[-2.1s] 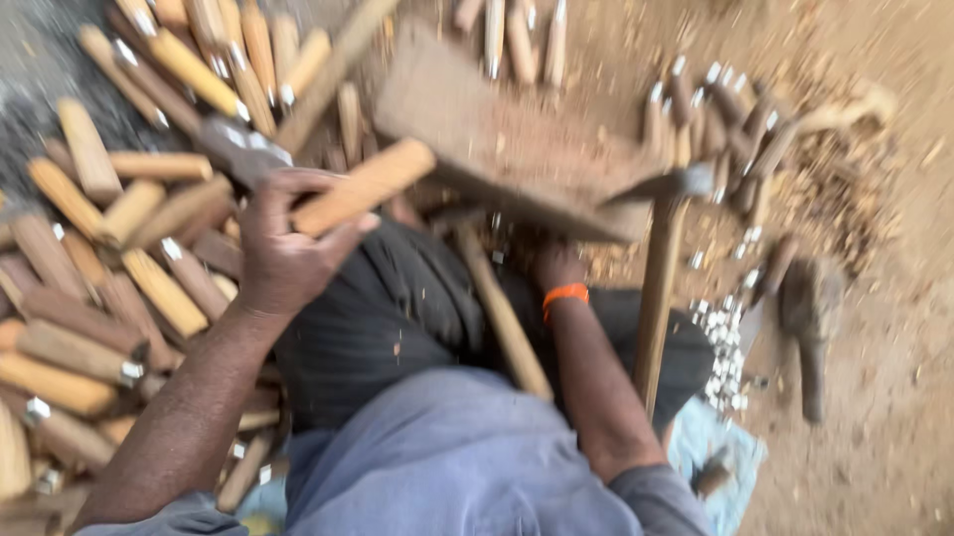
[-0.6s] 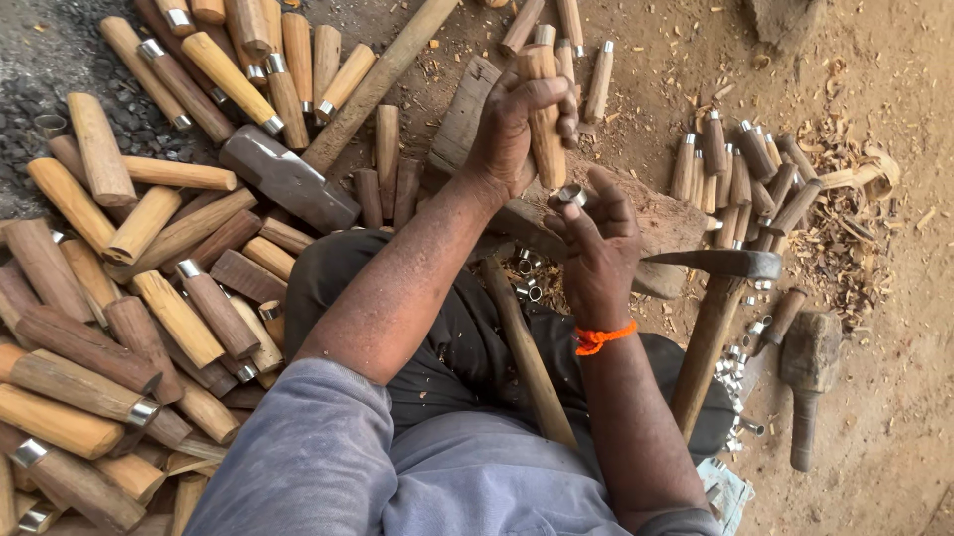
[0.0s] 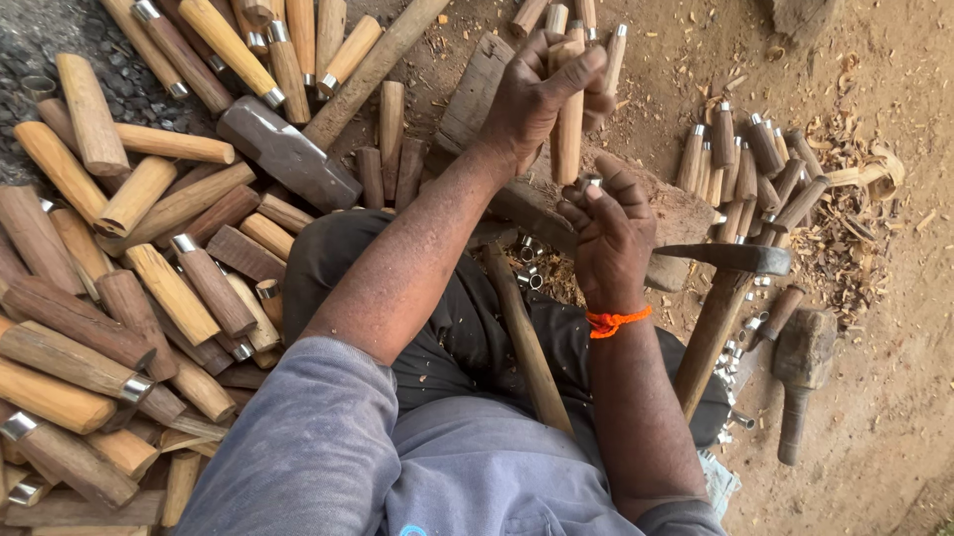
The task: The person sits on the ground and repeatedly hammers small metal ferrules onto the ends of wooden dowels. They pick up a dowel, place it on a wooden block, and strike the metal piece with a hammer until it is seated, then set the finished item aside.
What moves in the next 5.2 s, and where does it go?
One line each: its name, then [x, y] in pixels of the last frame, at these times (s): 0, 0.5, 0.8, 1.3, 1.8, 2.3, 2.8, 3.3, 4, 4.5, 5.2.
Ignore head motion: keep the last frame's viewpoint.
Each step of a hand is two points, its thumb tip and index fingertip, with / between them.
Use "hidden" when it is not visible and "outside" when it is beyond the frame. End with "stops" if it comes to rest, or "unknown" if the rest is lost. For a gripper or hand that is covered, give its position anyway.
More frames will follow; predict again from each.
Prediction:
light brown wooden dowel: [568, 113] [554, 122] [553, 120] [554, 121] [542, 111] [549, 99] [540, 102] [483, 84] [471, 98] [472, 102] [468, 89]
small metal ferrule ring: [590, 185] [575, 182] [576, 180] [574, 176] [560, 176] [632, 211] [633, 200] stops
adze hammer with wooden handle: [718, 317] [718, 317] [718, 317] [718, 317] [718, 317] [718, 317] [718, 317] [708, 319] [584, 215] [596, 218] [688, 218]
left hand: [589, 62]/[585, 54] [581, 47]/[585, 60] [580, 47]/[582, 59] [580, 50]/[578, 66] [572, 53]/[561, 62] [557, 23]/[570, 28] [555, 31]/[562, 33] [484, 15]/[487, 23] [474, 31]/[459, 41] [473, 32]/[462, 41] outside/[456, 18]
right hand: [597, 190]/[600, 166] [586, 188]/[586, 166] [584, 185]/[586, 165] [579, 181]/[584, 161] [555, 178]/[565, 162] [621, 197]/[632, 195] [624, 230]/[659, 193] [670, 343]/[750, 284] [568, 273]/[607, 189] [562, 265]/[602, 167] [619, 277]/[702, 175]

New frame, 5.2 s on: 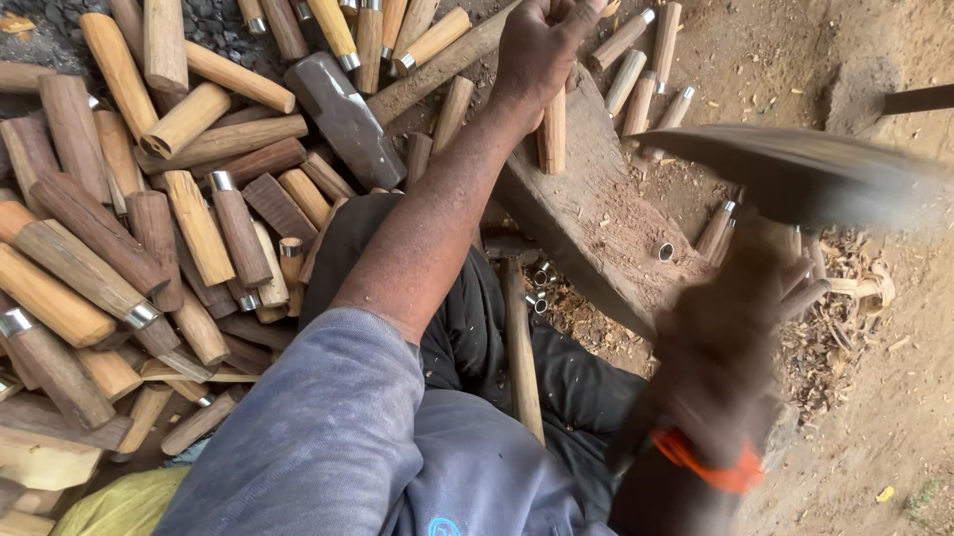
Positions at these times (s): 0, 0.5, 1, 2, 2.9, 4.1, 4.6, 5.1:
adze hammer with wooden handle: [745, 283] [748, 304] [675, 255] [617, 252] [771, 289] [801, 299] [601, 241] [632, 248]
left hand: [595, 0]/[563, 36] [602, 10]/[576, 39] outside/[587, 15] outside/[580, 5] [612, 31]/[585, 20] [605, 35]/[584, 17] outside/[585, 17] outside/[585, 19]
right hand: [669, 319]/[780, 249] [661, 325]/[802, 263] [636, 308]/[719, 215] [581, 274]/[642, 207] [676, 323]/[821, 263] [713, 339]/[842, 290] [581, 289]/[636, 217] [595, 281]/[664, 202]

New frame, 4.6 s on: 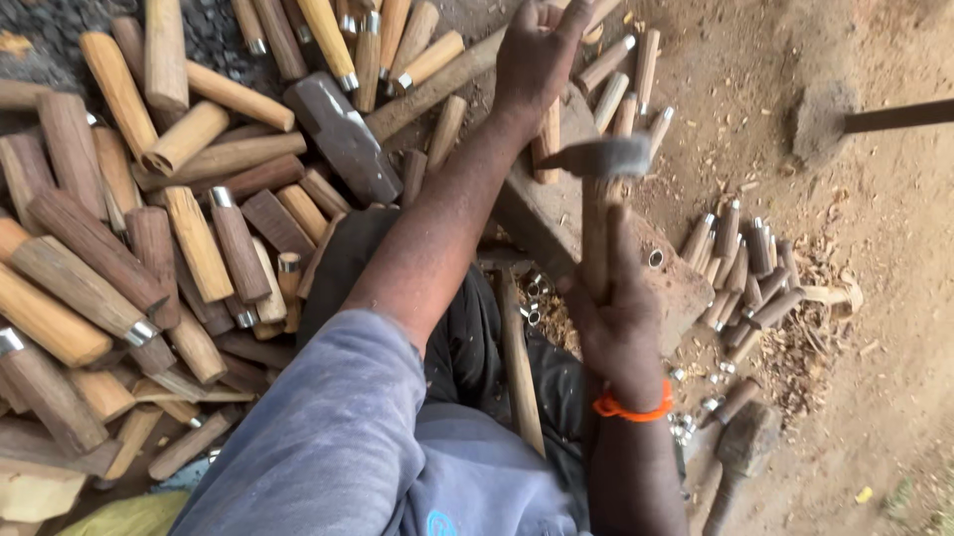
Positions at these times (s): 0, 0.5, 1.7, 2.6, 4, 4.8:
light brown wooden dowel: [547, 116] [551, 113] [553, 119] [551, 109] [615, 179] [605, 181]
adze hammer with wooden handle: [596, 246] [625, 252] [707, 293] [636, 239] [645, 328] [851, 410]
left hand: [596, 11]/[576, 32] [602, 15]/[577, 34] [607, 22]/[584, 34] [599, 8]/[578, 2] [665, 146]/[656, 156] [645, 152]/[629, 158]
right hand: [578, 292]/[631, 222] [591, 284]/[657, 208] [598, 290]/[665, 223] [606, 286]/[678, 214] [613, 361]/[670, 299] [713, 396]/[811, 351]

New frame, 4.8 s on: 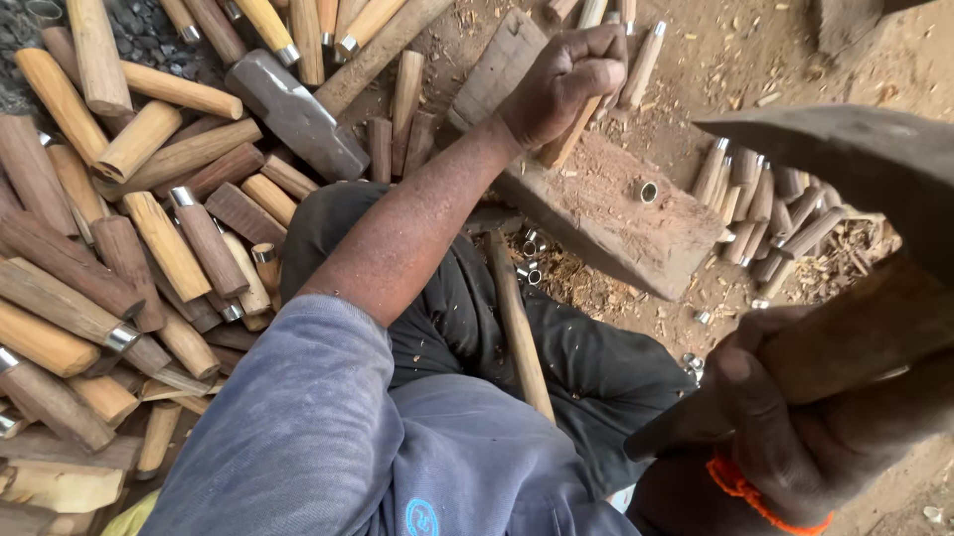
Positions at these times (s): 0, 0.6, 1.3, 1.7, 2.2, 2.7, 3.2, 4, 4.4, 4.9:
adze hammer with wooden handle: [850, 335] [648, 253] [798, 295] [648, 258] [622, 256] [627, 256] [723, 291] [726, 282] [879, 358] [856, 335]
left hand: [614, 73]/[600, 84] [621, 53]/[615, 72] [606, 65]/[594, 68] [610, 62]/[609, 82] [616, 71]/[606, 89] [622, 88]/[608, 93] [627, 94]/[616, 95] [626, 76]/[616, 89] [621, 83]/[608, 95] [637, 88]/[614, 97]
right hand: [700, 335]/[801, 274] [616, 293]/[676, 215] [697, 337]/[836, 281] [616, 304]/[674, 227] [603, 292]/[648, 221] [597, 284]/[649, 208] [656, 335]/[754, 258] [636, 293]/[695, 219] [731, 332]/[789, 274] [749, 331]/[779, 307]

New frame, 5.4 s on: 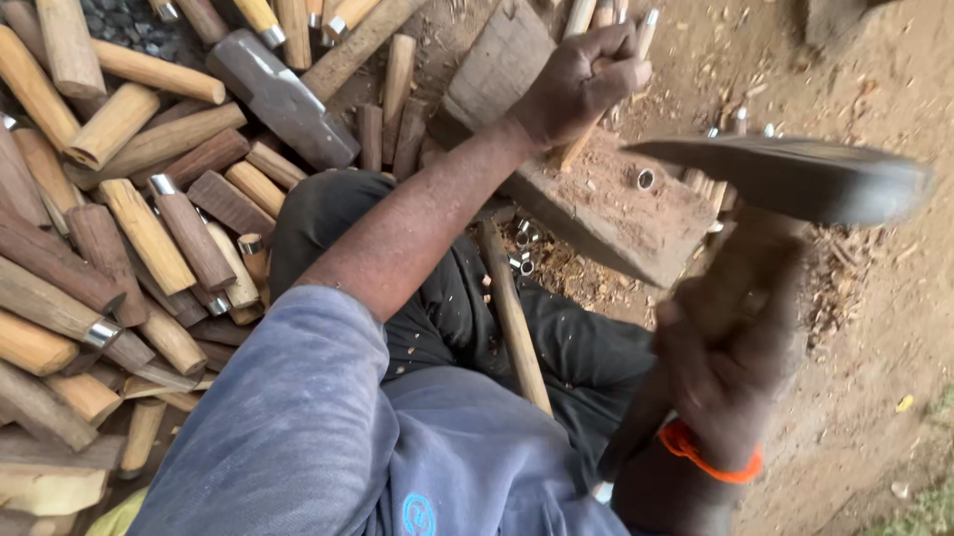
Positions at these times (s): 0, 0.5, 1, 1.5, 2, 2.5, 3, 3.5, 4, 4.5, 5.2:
light brown wooden dowel: [587, 116] [585, 103] [579, 106] [576, 99] [575, 97] [577, 101] [574, 105] [572, 100] [568, 105] [568, 96] [566, 107]
adze hammer with wooden handle: [741, 283] [643, 252] [788, 307] [802, 298] [747, 256] [711, 256] [690, 252] [630, 262] [860, 336] [806, 288] [715, 262]
left hand: [635, 75]/[609, 82] [624, 45]/[629, 68] [621, 53]/[613, 63] [617, 42]/[607, 54] [615, 42]/[605, 60] [624, 45]/[615, 59] [610, 46]/[606, 55] [599, 25]/[605, 58] [609, 53]/[598, 68] [611, 42]/[601, 50] [619, 48]/[601, 66]
right hand: [672, 318]/[793, 255] [616, 278]/[681, 204] [707, 330]/[794, 286] [689, 304]/[777, 212] [649, 279]/[724, 203] [647, 308]/[728, 217] [659, 300]/[723, 245] [601, 286]/[653, 214] [676, 310]/[692, 294] [673, 301]/[773, 226] [639, 305]/[711, 223]

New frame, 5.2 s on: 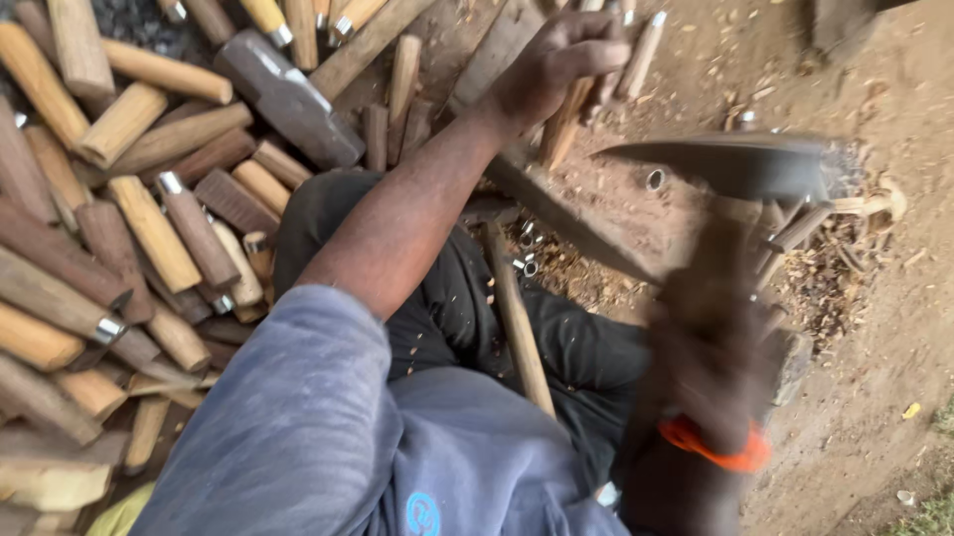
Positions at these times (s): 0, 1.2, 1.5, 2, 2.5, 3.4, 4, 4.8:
light brown wooden dowel: [571, 109] [584, 110] [587, 116] [593, 104] [593, 120] [587, 131] [585, 134] [592, 127]
adze hammer with wooden handle: [718, 265] [666, 261] [748, 287] [705, 272] [639, 263] [746, 261] [781, 306] [774, 273]
left hand: [625, 50]/[607, 68] [653, 76]/[621, 60] [651, 88]/[619, 78] [628, 63]/[616, 32] [628, 92]/[631, 87] [646, 65]/[622, 99] [644, 80]/[628, 106] [647, 84]/[621, 102]
right hand: [642, 307]/[715, 226] [627, 295]/[706, 217] [671, 315]/[798, 236] [649, 305]/[742, 233] [610, 288]/[668, 224] [666, 296]/[811, 226] [683, 316]/[844, 263] [700, 301]/[852, 242]

